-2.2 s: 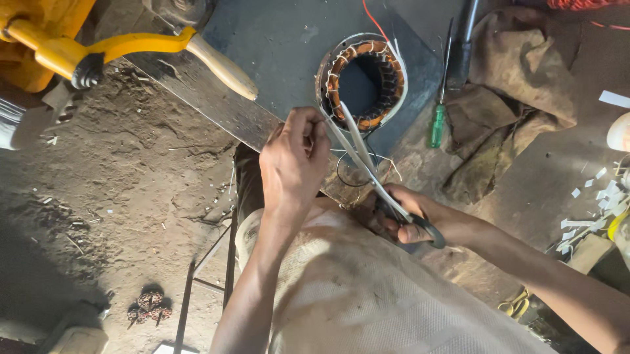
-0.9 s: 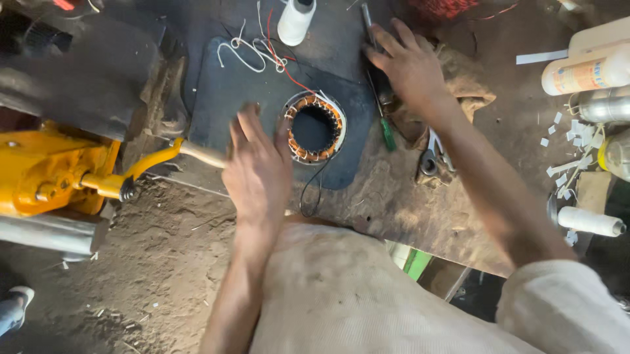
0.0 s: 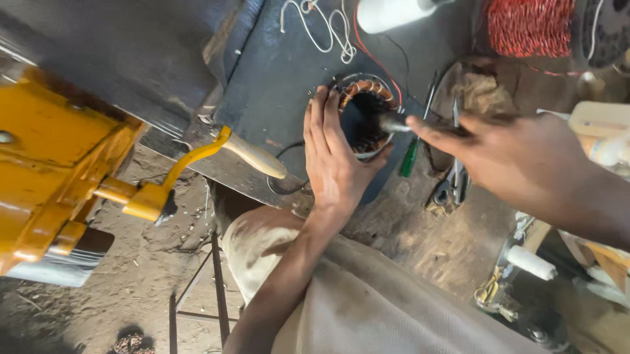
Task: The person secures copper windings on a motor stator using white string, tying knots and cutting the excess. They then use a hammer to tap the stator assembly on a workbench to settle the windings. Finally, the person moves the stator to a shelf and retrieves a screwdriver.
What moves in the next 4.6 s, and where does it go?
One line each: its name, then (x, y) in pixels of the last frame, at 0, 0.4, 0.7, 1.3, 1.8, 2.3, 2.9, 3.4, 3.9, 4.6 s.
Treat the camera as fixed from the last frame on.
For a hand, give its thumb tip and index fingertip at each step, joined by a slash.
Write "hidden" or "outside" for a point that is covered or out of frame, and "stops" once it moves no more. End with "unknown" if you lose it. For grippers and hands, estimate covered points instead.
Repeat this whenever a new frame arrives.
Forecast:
small metal-handled hammer: (413, 126) (403, 128) (408, 133) (411, 123) (454, 103) (418, 159) (396, 174) (402, 189) (475, 168) (391, 180)
thin copper-wound stator: (364, 116) (370, 107) (367, 109) (363, 110) (370, 102) (363, 132) (365, 133) (367, 144) (359, 148) (355, 152)
left hand: (386, 143)/(332, 89) (383, 145)/(330, 88) (382, 141)/(332, 85) (386, 138)/(338, 78) (370, 164)/(345, 80) (367, 184)/(354, 88) (369, 178)/(367, 92) (372, 183)/(365, 99) (359, 196)/(334, 112) (357, 193)/(338, 111)
right hand: (476, 150)/(421, 117) (458, 152)/(414, 126) (442, 142)/(398, 116) (461, 136)/(407, 102) (470, 144)/(443, 100) (439, 180)/(422, 137) (430, 197)/(410, 166) (420, 201)/(402, 164) (477, 197)/(472, 148) (419, 219)/(395, 190)

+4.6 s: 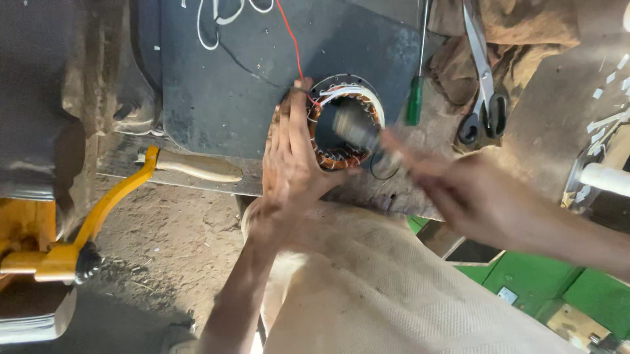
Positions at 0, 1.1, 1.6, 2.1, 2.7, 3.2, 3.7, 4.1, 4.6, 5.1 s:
small metal-handled hammer: (386, 149) (465, 126) (430, 112) (393, 153) (393, 142) (398, 158) (355, 182) (350, 178) (513, 151) (445, 201)
thin copper-wound stator: (344, 122) (343, 124) (329, 107) (348, 114) (337, 111) (344, 118) (338, 125) (336, 119) (331, 122) (322, 131)
left hand: (354, 169)/(297, 88) (345, 187)/(299, 110) (365, 160)/(293, 99) (369, 154)/(305, 74) (366, 145)/(294, 96) (368, 157)/(297, 81) (359, 159)/(289, 105) (362, 157)/(281, 110) (345, 175)/(337, 142) (277, 87)/(299, 89)
right hand: (423, 189)/(392, 160) (465, 163)/(457, 101) (422, 147)/(436, 90) (419, 172)/(392, 119) (402, 177)/(382, 133) (416, 177)/(384, 127) (393, 182)/(382, 143) (373, 201)/(359, 162) (492, 179)/(473, 166) (442, 222)/(456, 176)

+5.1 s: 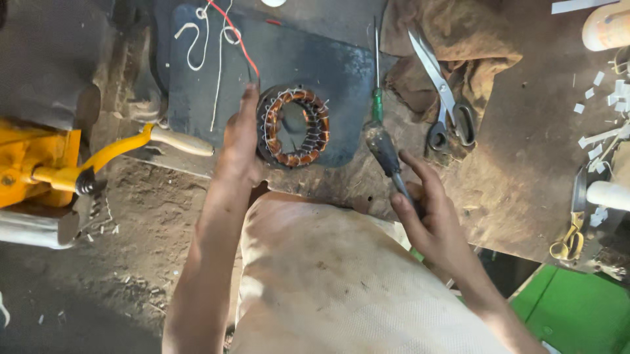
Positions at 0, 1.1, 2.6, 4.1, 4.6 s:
small metal-handled hammer: (397, 179) (344, 138) (341, 91) (346, 107) (331, 132)
thin copper-wound stator: (294, 126) (305, 116) (283, 110) (289, 116) (287, 109)
left hand: (251, 85)/(276, 93) (328, 154)/(264, 94) (310, 156)/(231, 95) (279, 66)/(278, 56) (310, 157)/(246, 82)
right hand: (395, 198)/(405, 155) (365, 146)/(340, 124) (357, 105)/(339, 73) (341, 112)/(331, 113) (357, 145)/(327, 117)

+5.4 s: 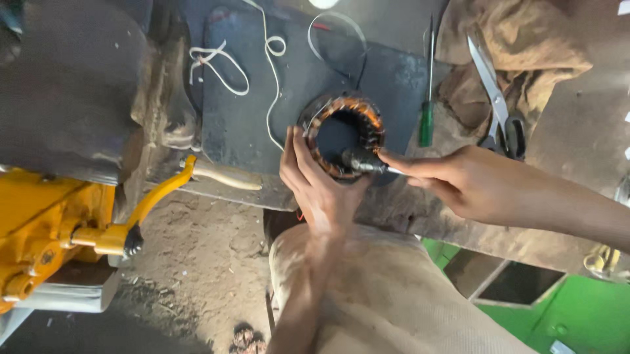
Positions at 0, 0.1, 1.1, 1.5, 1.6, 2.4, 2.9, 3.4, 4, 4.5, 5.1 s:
small metal-handled hammer: (392, 168) (434, 118) (411, 162) (360, 178) (436, 156) (488, 73) (484, 74) outside (450, 166) (433, 158) (442, 149)
thin copper-wound stator: (343, 136) (345, 129) (345, 134) (341, 125) (343, 125) outside (445, 5) stops
thick black copper-wound stator: hidden hidden hidden hidden outside outside outside outside (366, 148) (365, 150) (375, 144)
left hand: (377, 165)/(297, 125) (371, 177)/(291, 122) (371, 157)/(295, 136) (357, 177)/(285, 131) (358, 170)/(284, 122) outside outside unknown
right hand: (425, 175)/(389, 133) (447, 154)/(429, 110) (396, 202)/(388, 162) (382, 201)/(372, 169) (431, 175)/(415, 154) (485, 94)/(487, 86) (483, 90)/(490, 83) outside (480, 186)/(448, 152) (494, 197)/(438, 155) (493, 175)/(430, 147)

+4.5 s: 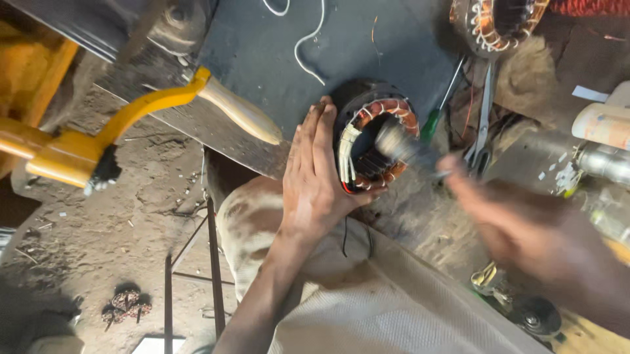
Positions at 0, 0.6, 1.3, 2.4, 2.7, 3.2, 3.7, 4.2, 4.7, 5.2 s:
small metal-handled hammer: (441, 169) (450, 163) (411, 193) (465, 190) (392, 197) (419, 204) (446, 229) (452, 174) (417, 145) (398, 183)
thick black copper-wound stator: (374, 140) (389, 137) (379, 137) (375, 131) (365, 145) (377, 141) (373, 112) (356, 125) (369, 114) (362, 121)
left hand: (378, 189)/(326, 111) (372, 196)/(340, 101) (380, 194)/(344, 119) (356, 192)/(353, 79) (371, 177)/(334, 124) (366, 197)/(379, 167) (377, 46)/(374, 57) (365, 42)/(339, 63) (365, 188)/(306, 90) (359, 167)/(306, 109)
right hand: (483, 220)/(451, 168) (484, 199)/(443, 158) (434, 227)/(425, 179) (456, 222)/(453, 182) (374, 224)/(374, 187) (423, 245)/(426, 207) (442, 244)/(471, 211) (469, 208)/(454, 165) (460, 182)/(417, 140) (411, 200)/(399, 154)

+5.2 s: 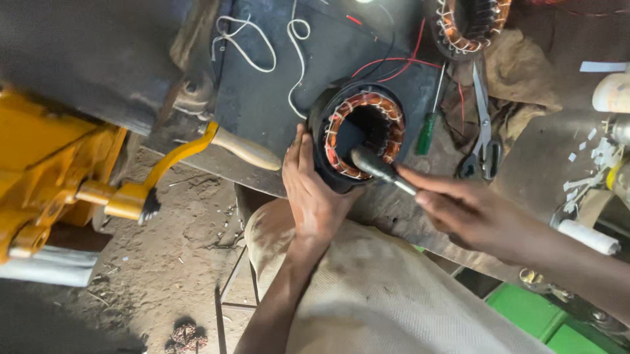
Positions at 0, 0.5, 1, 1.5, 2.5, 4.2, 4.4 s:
small metal-handled hammer: (402, 183) (398, 190) (359, 213) (341, 201) (426, 122) (403, 125) (403, 125)
thick black copper-wound stator: (360, 134) (364, 136) (355, 147) (347, 153) (362, 159) (389, 177) (346, 177)
left hand: (367, 175)/(305, 133) (349, 198)/(329, 88) (346, 200)/(312, 100) (355, 202)/(299, 165) (344, 182)/(331, 131) (391, 212)/(386, 185) (349, 187)/(329, 170)
right hand: (416, 196)/(400, 157) (417, 209)/(406, 170) (376, 230)/(369, 191) (362, 224)/(359, 185) (430, 144)/(445, 118) (421, 261)/(422, 251) (416, 250)/(418, 235)

